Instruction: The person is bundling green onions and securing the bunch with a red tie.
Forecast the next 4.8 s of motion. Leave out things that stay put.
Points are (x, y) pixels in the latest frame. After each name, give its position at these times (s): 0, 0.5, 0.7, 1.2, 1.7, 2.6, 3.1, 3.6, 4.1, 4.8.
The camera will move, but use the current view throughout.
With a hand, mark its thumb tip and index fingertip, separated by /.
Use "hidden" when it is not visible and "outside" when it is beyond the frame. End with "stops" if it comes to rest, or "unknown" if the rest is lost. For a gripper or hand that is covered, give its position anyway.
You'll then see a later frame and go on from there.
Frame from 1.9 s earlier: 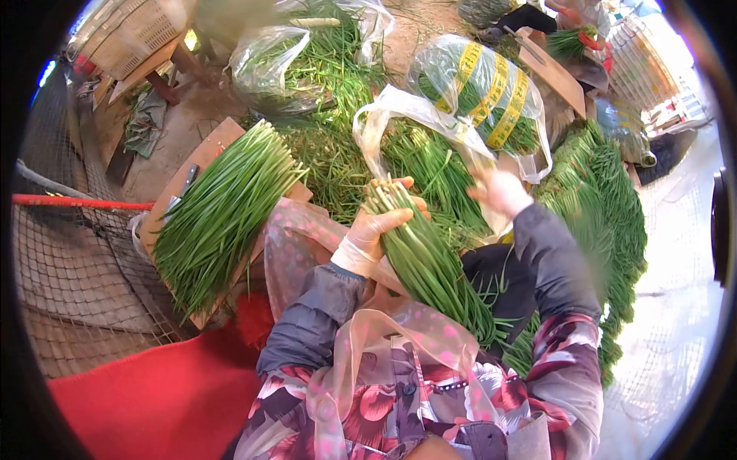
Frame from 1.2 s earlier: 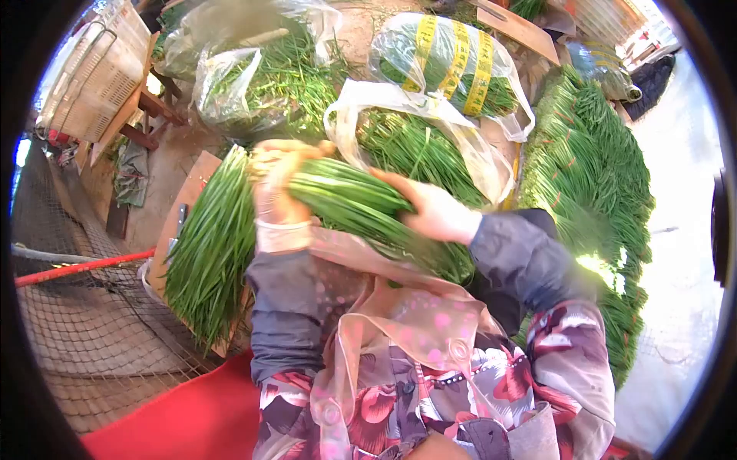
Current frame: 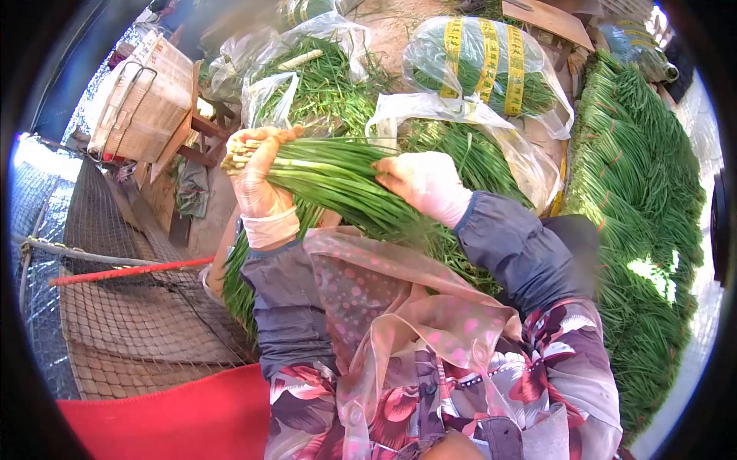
handful of green onions: (332, 179) (271, 152) (290, 143) (380, 145) (367, 159) (277, 144) (313, 124) (353, 108) (229, 112) hidden
large bundle of green onions: (240, 274) (240, 274) (240, 274) (240, 274) (240, 274) (240, 274) (240, 274) (240, 274) (240, 274) (240, 216)
left hand: (267, 140)/(247, 135) (174, 153)/(176, 145) (216, 128)/(203, 125) (429, 293)/(434, 284) (378, 207)/(387, 187) (311, 157)/(301, 142) (243, 253)/(242, 266) (260, 251)/(260, 235) (233, 227)/(225, 213) (281, 214)/(249, 192)
right hand: (387, 172)/(385, 159) (464, 207)/(459, 210) (408, 228)/(364, 252) (411, 194)/(366, 190) (394, 226)/(377, 213) (324, 221)/(323, 208) (320, 167)/(317, 147) (352, 138)/(348, 123) (241, 155)/(235, 141) (271, 153)/(278, 152)

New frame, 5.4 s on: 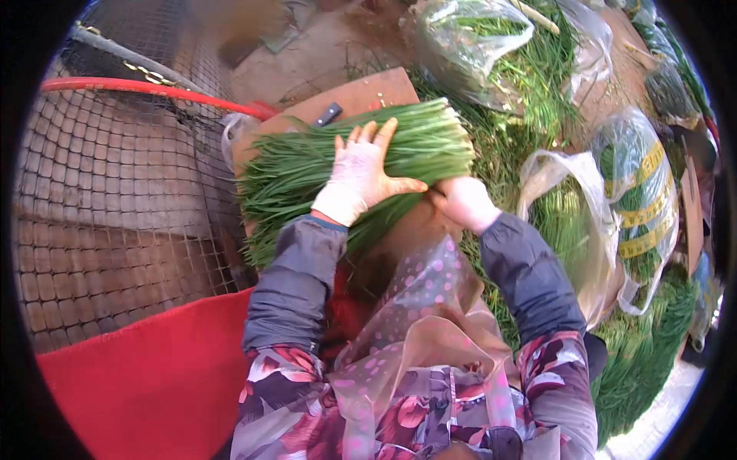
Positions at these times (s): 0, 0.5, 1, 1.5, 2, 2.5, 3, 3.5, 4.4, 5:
large bundle of green onions: (351, 175) (345, 171) (342, 164) (330, 164) (349, 162) (338, 197) (336, 195) (337, 192) (334, 203) (348, 193)
red tie: hidden (435, 215) (415, 199) (405, 181) (393, 163) (404, 230) (401, 211) (387, 184) (365, 142) (371, 148)
left hand: (411, 191)/(383, 115) (402, 195)/(384, 123) (399, 189)/(383, 115) (390, 186)/(375, 120) (396, 101)/(397, 90) (397, 165)/(393, 162) (390, 147)/(386, 134) (397, 158)/(397, 156) (372, 155)/(358, 155) (374, 144)/(367, 147)
right hand: (423, 189)/(429, 188) (458, 195)/(443, 188) (424, 205)/(425, 200) (385, 167)/(390, 160) (393, 165)/(399, 161) (409, 230)/(412, 222) (405, 212)/(412, 204) (408, 217)/(411, 210) (401, 209)/(405, 198) (406, 208)/(410, 201)

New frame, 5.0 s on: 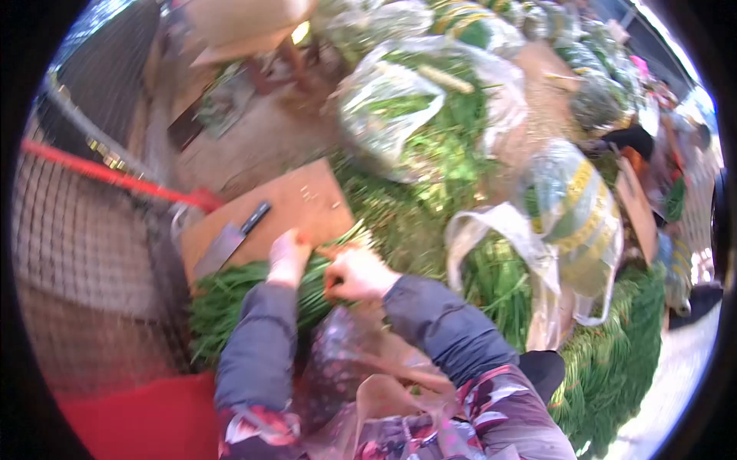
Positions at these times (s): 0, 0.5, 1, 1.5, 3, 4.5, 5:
large bundle of green onions: (282, 290) (269, 307) (263, 310) (264, 314) (263, 318) (271, 316) (282, 300)
red tie: (309, 245) (318, 248) (339, 261) (362, 260) (366, 257) (335, 290) (302, 287)
left hand: (296, 245)/(292, 248) (304, 256)/(304, 250) (297, 255)/(295, 254) (295, 267)/(298, 263) (292, 272)/(292, 265) (301, 305)/(300, 303) (327, 318)/(323, 320)
right hand: (326, 301)/(330, 295) (322, 327)/(322, 323) (297, 281)/(298, 284) (299, 279)/(300, 280) (293, 276)/(303, 272) (328, 295)/(289, 266) (317, 282)/(293, 266)

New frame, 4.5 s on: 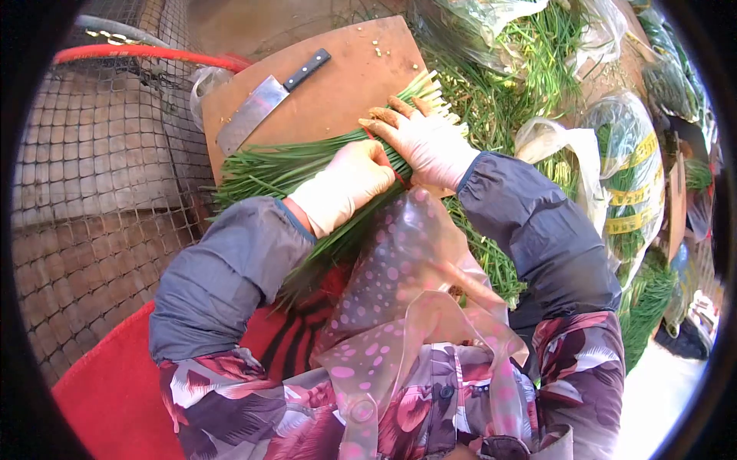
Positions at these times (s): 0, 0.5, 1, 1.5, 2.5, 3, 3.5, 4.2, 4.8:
large bundle of green onions: (334, 184) (352, 165) (333, 191) (329, 190) (264, 49) (286, 59) (377, 158) (355, 170) (358, 168)
red tie: (388, 163) (352, 154) (366, 157) stops
left hand: (382, 174)/(381, 171) (410, 197)/(405, 199) (418, 234)/(418, 225) (363, 225)/(385, 181) (342, 178)/(334, 161) (333, 146)/(329, 133) (346, 136)/(322, 109) (305, 241)/(281, 214) (302, 238)/(289, 213)
right hand: (410, 167)/(370, 121) (401, 148)/(375, 122) (399, 157)/(371, 77) (379, 238)/(388, 126) (369, 204)/(355, 122) (404, 107)/(359, 104) (329, 262)/(327, 244) (356, 201)/(351, 173) (380, 156)/(385, 148)

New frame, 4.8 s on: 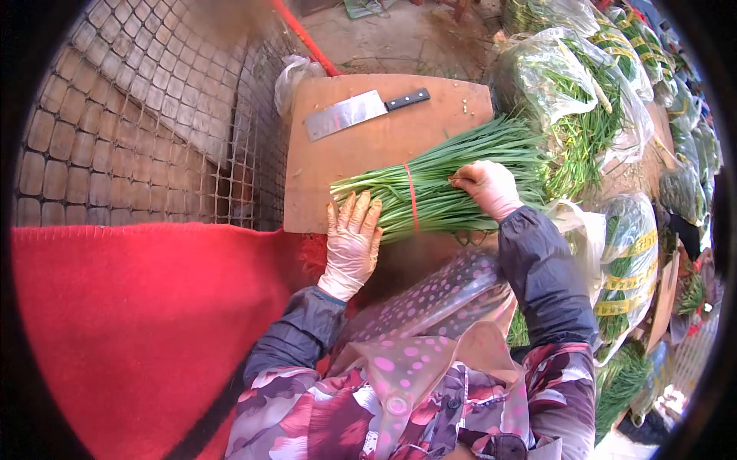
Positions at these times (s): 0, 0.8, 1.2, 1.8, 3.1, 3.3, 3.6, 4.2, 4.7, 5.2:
large bundle of green onions: (443, 187) (447, 183) (436, 185) (446, 186) (458, 194) (456, 198) (439, 171) (440, 148) stops
red tie: (412, 198) (412, 198) (412, 198) (412, 198) (412, 198) (412, 198) (400, 162) (391, 151) (389, 159) (388, 172)
left hand: (375, 229)/(377, 202) (383, 181)/(385, 176) (295, 195)/(297, 198) (384, 189)/(380, 165) (403, 247)/(398, 187) (403, 239)/(393, 177) (383, 183)/(390, 128) (373, 171)/(394, 108) (374, 172)/(397, 111) (390, 167)/(393, 112)
right hand: (459, 185)/(462, 182) (442, 186)/(438, 168) (414, 185)/(419, 171) (421, 194)/(426, 187) (411, 189)/(435, 183) (405, 181)/(424, 179) (426, 225)/(423, 234) (391, 180)/(384, 187) (386, 177)/(377, 181) (393, 189)/(385, 198)

